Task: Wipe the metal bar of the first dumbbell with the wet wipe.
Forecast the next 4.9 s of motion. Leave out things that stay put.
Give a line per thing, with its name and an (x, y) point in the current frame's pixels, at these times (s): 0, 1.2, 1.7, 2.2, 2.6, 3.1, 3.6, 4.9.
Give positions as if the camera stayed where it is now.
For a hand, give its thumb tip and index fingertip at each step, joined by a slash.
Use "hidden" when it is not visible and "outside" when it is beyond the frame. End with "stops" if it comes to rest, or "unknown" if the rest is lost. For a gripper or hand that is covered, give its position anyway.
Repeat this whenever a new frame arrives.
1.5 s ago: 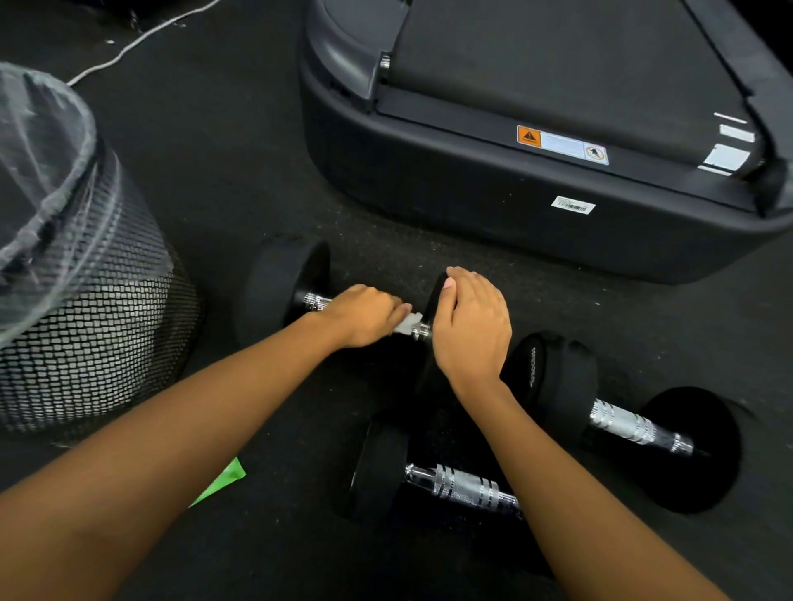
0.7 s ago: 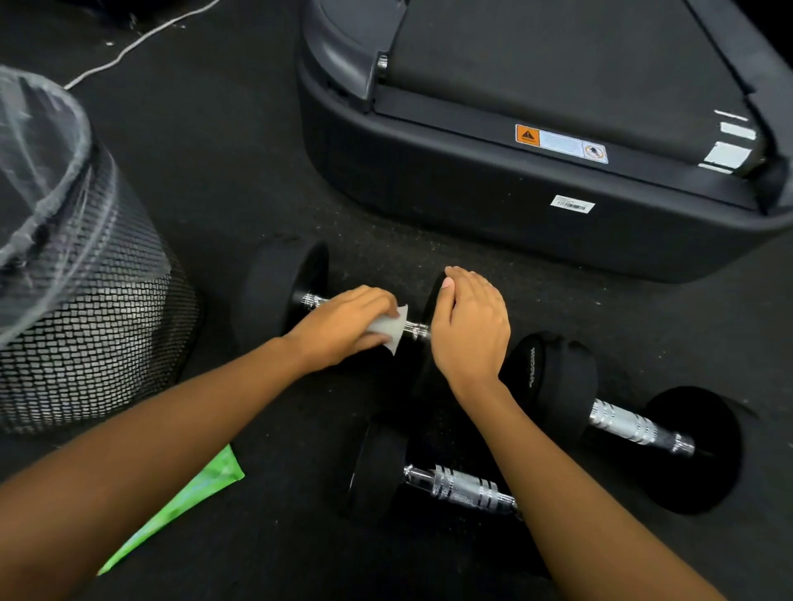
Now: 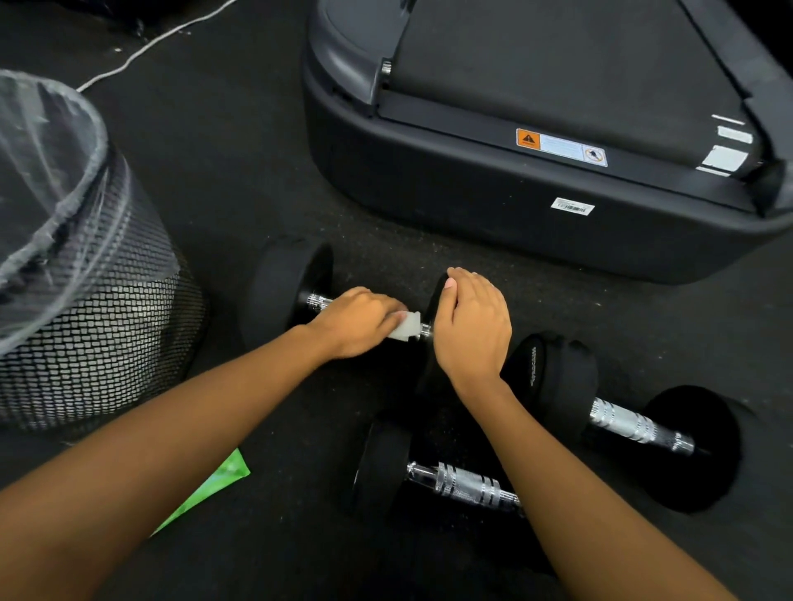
white wet wipe: (406, 326) (423, 326) (414, 334) (401, 322) (408, 324) (407, 320) (409, 321) (416, 335)
left hand: (406, 308)/(407, 308) (422, 309)/(407, 325) (408, 339)/(414, 317) (396, 303)/(399, 306) (405, 305)/(404, 311) (402, 301)/(395, 312) (406, 304)/(400, 313) (414, 334)/(423, 311)

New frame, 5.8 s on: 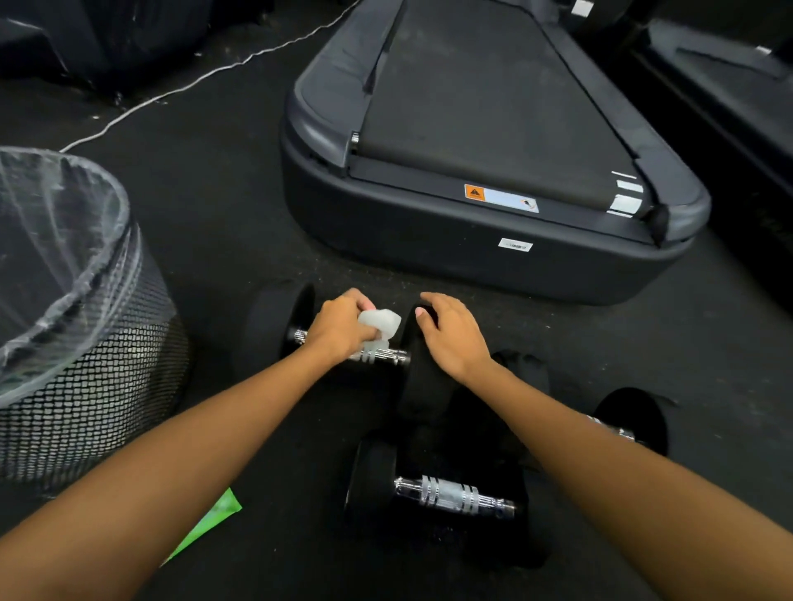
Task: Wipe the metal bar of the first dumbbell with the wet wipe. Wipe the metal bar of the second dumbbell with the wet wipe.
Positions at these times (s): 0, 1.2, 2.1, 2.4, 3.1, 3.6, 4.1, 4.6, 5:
white wet wipe: (379, 326) (583, 385) (538, 412) (543, 414) (550, 416) (548, 415) (542, 416) stops
left hand: (379, 334)/(373, 313) (578, 349)/(584, 348) (552, 372)/(539, 356) stops
right hand: (419, 309)/(422, 293) (587, 380)/(593, 366) (543, 408)/(535, 392) (541, 412)/(535, 392) (550, 421)/(546, 400) (546, 425)/(546, 403) (543, 411)/(535, 396) (548, 416)/(538, 396) (544, 411)/(532, 395)

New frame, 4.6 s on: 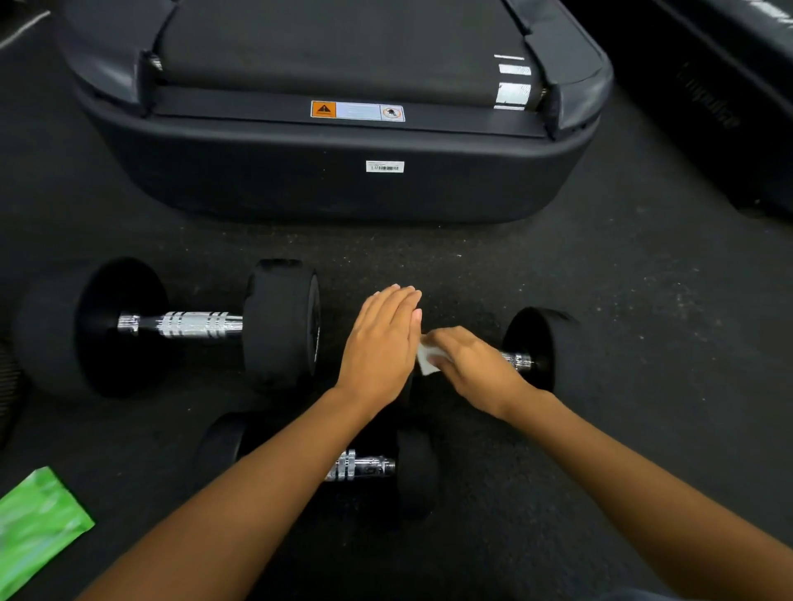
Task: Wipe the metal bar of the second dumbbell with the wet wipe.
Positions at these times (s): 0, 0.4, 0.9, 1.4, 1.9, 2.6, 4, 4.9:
right hand: (431, 357)/(424, 337) (425, 353)/(418, 337) (434, 348)/(425, 338) (439, 345)/(428, 335) (431, 362)/(425, 338) (420, 361)/(420, 339) (428, 352)/(419, 341) (435, 340)/(430, 339)

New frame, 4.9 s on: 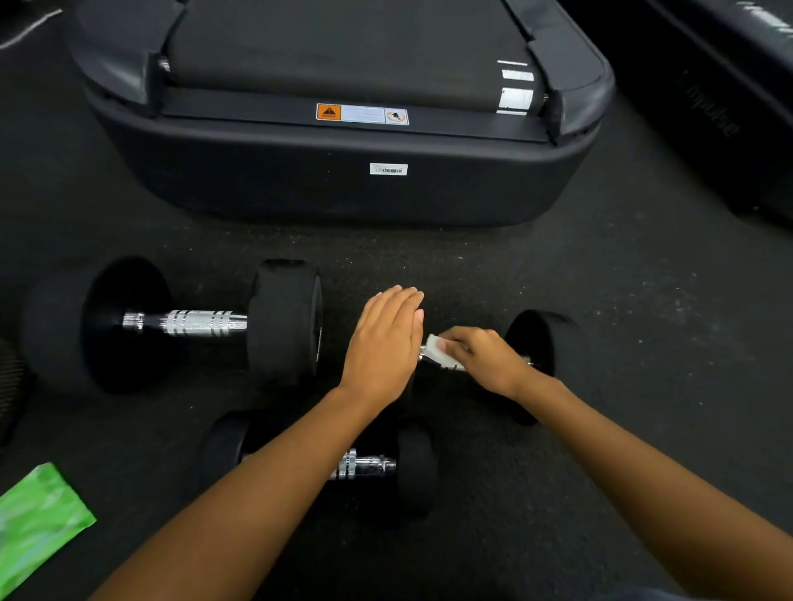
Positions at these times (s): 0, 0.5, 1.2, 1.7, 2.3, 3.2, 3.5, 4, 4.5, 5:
right hand: (438, 341)/(433, 339) (422, 351)/(419, 335) (447, 359)/(433, 336) (443, 348)/(431, 334) (445, 338)/(446, 352) (434, 354)/(430, 338) (429, 367)/(430, 347) (427, 367)/(428, 343) (432, 352)/(425, 335) (434, 348)/(425, 335)

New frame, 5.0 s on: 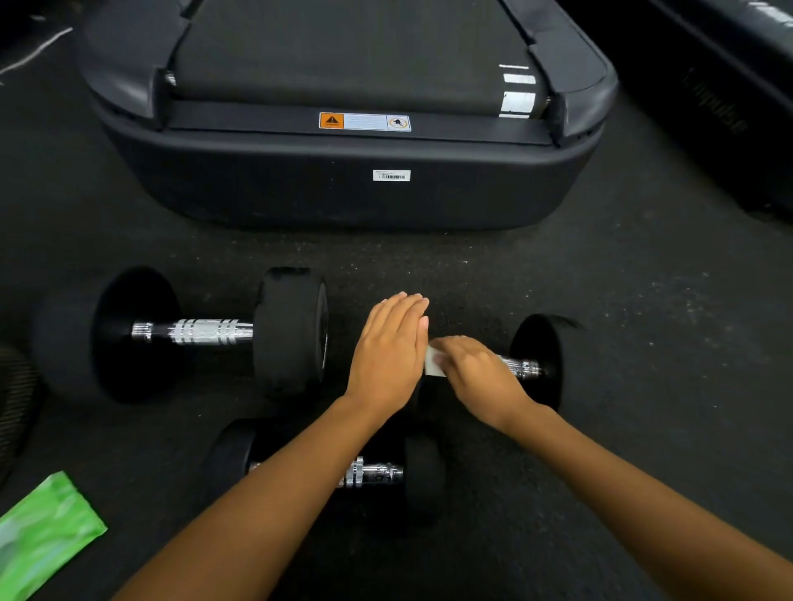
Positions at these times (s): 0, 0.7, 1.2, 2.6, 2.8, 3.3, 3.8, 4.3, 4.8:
white wet wipe: (434, 361) (444, 357) (439, 355) (443, 359) (431, 361) (433, 359) (460, 361) (484, 366) (497, 368)
left hand: (422, 318)/(419, 304) (421, 315)/(418, 303) (421, 315)/(419, 304) (421, 315)/(419, 302) (421, 316)/(420, 303) (422, 317)/(421, 304) (435, 322)/(437, 298) (463, 372)/(476, 329) (498, 357)/(499, 335)
right hand: (439, 354)/(430, 341) (447, 339)/(452, 357) (447, 346)/(443, 347) (450, 352)/(441, 339) (437, 354)/(426, 346) (431, 358)/(421, 350) (462, 360)/(455, 331) (547, 319)/(545, 303) (557, 320)/(545, 308)

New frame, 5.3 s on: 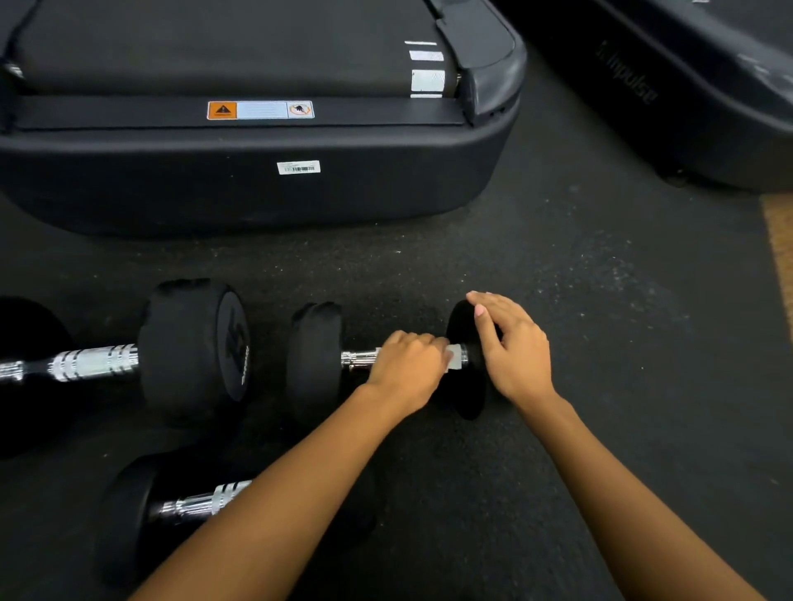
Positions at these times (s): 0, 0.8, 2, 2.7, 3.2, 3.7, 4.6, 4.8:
left hand: (451, 342)/(446, 335) (457, 342)/(452, 340) (451, 363)/(454, 354) (437, 331)/(428, 347) (432, 333)/(423, 344) (447, 340)/(437, 343) (429, 386)/(440, 357) (439, 387)/(451, 358)

